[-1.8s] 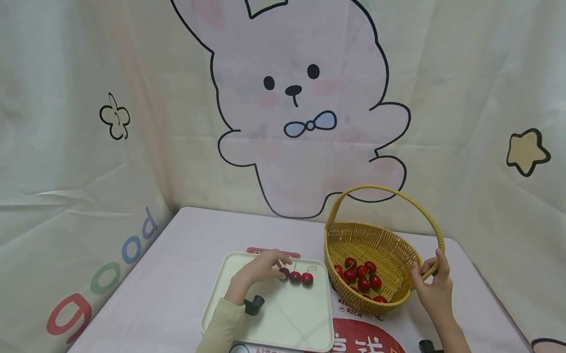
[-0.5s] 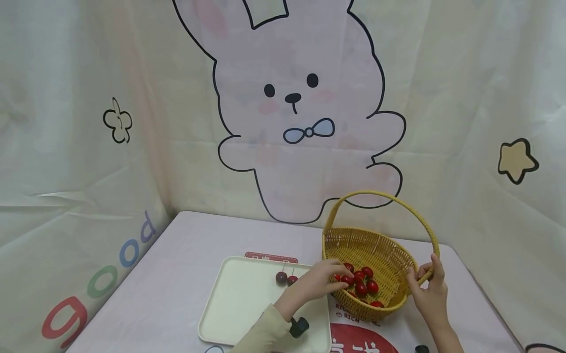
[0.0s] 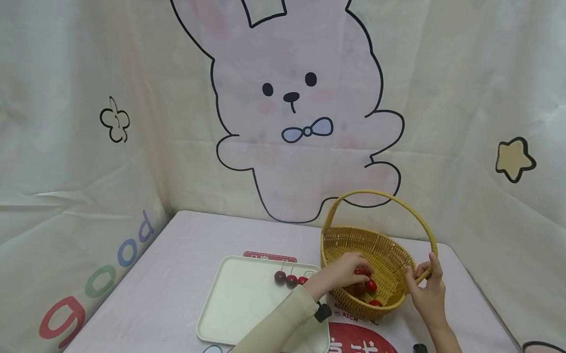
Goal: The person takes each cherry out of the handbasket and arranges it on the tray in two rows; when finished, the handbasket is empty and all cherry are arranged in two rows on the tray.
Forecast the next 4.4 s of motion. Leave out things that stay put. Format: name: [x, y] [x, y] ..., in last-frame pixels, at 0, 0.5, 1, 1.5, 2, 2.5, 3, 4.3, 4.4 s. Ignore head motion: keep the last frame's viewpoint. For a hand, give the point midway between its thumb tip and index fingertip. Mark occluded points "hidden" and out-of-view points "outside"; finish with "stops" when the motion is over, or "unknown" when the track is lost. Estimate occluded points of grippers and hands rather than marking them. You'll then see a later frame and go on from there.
red cherry: [365, 273] [365, 273] [366, 271] [367, 273] [370, 270] [372, 265] [367, 265] [340, 264] [336, 263]
left hand: [376, 279] [376, 269] [375, 270] [375, 276] [379, 273] [381, 267] [375, 268] [349, 265] [345, 265]

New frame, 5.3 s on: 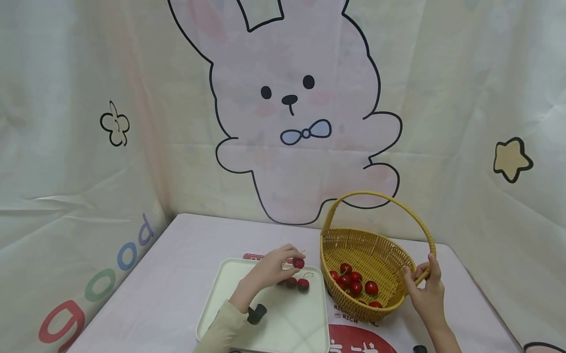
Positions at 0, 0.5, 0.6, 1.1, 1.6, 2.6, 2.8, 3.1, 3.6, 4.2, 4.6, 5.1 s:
red cherry: [298, 263] [282, 263] [279, 264] [272, 270] [268, 275] stops
left hand: [305, 266] [289, 267] [287, 268] [278, 274] [274, 278] [275, 279] [274, 279] [276, 279] [276, 279] [279, 276] [288, 273] [316, 273]

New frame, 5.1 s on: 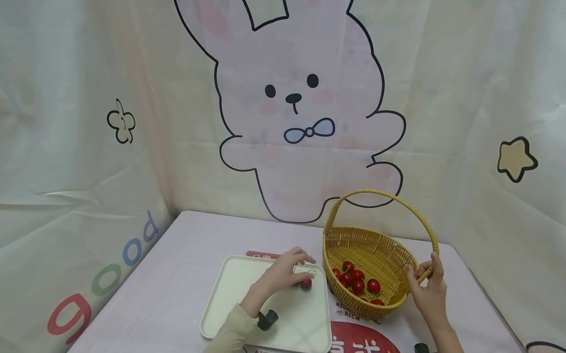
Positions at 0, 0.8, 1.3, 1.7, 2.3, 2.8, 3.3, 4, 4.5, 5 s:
red cherry: [373, 285] [373, 285] [373, 285] [373, 285] [374, 285] [376, 284] [380, 277] [372, 277] [357, 278] [339, 275]
left hand: [318, 271] [368, 282] [378, 284] [383, 283] [386, 287] [386, 288] [391, 282] [382, 281] [366, 282] [350, 281]

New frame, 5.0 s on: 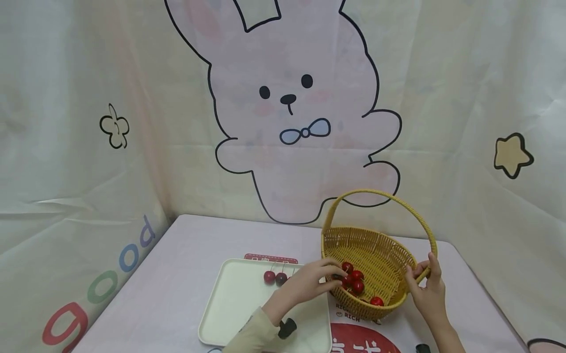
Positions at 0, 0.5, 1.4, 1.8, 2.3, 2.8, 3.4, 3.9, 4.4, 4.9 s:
red cherry: [338, 277] [321, 276] [281, 272] [266, 269] [258, 271] stops
left hand: [349, 282] [330, 280] [291, 276] [275, 273] [266, 275] [265, 279] [264, 279] [273, 276] [294, 281] [328, 286]

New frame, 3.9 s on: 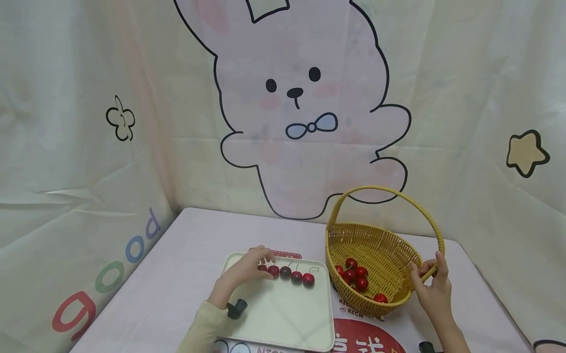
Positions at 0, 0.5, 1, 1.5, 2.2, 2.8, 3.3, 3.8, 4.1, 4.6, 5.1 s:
red cherry: [380, 299] [380, 299] [380, 299] [380, 299] [380, 299] [380, 299] [381, 297] [381, 298] [381, 297] [383, 293] [388, 283]
left hand: [277, 271] [298, 277] [332, 282] [364, 284] [387, 294] [390, 299] [391, 303] [391, 305] [391, 304] [394, 298] [398, 289]

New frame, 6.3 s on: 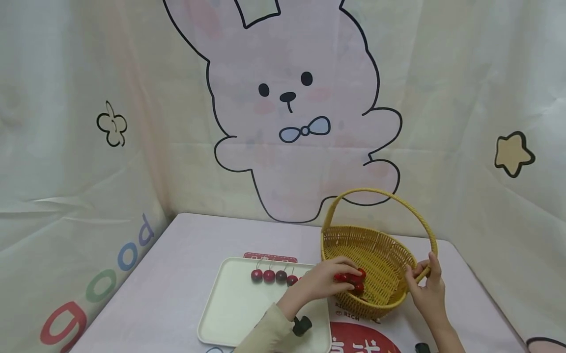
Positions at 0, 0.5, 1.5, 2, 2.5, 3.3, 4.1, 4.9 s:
red cherry: [354, 278] [329, 272] [273, 264] [256, 264] [245, 266] [244, 273] stops
left hand: [363, 284] [336, 276] [280, 267] [263, 266] [252, 269] [251, 276] stops

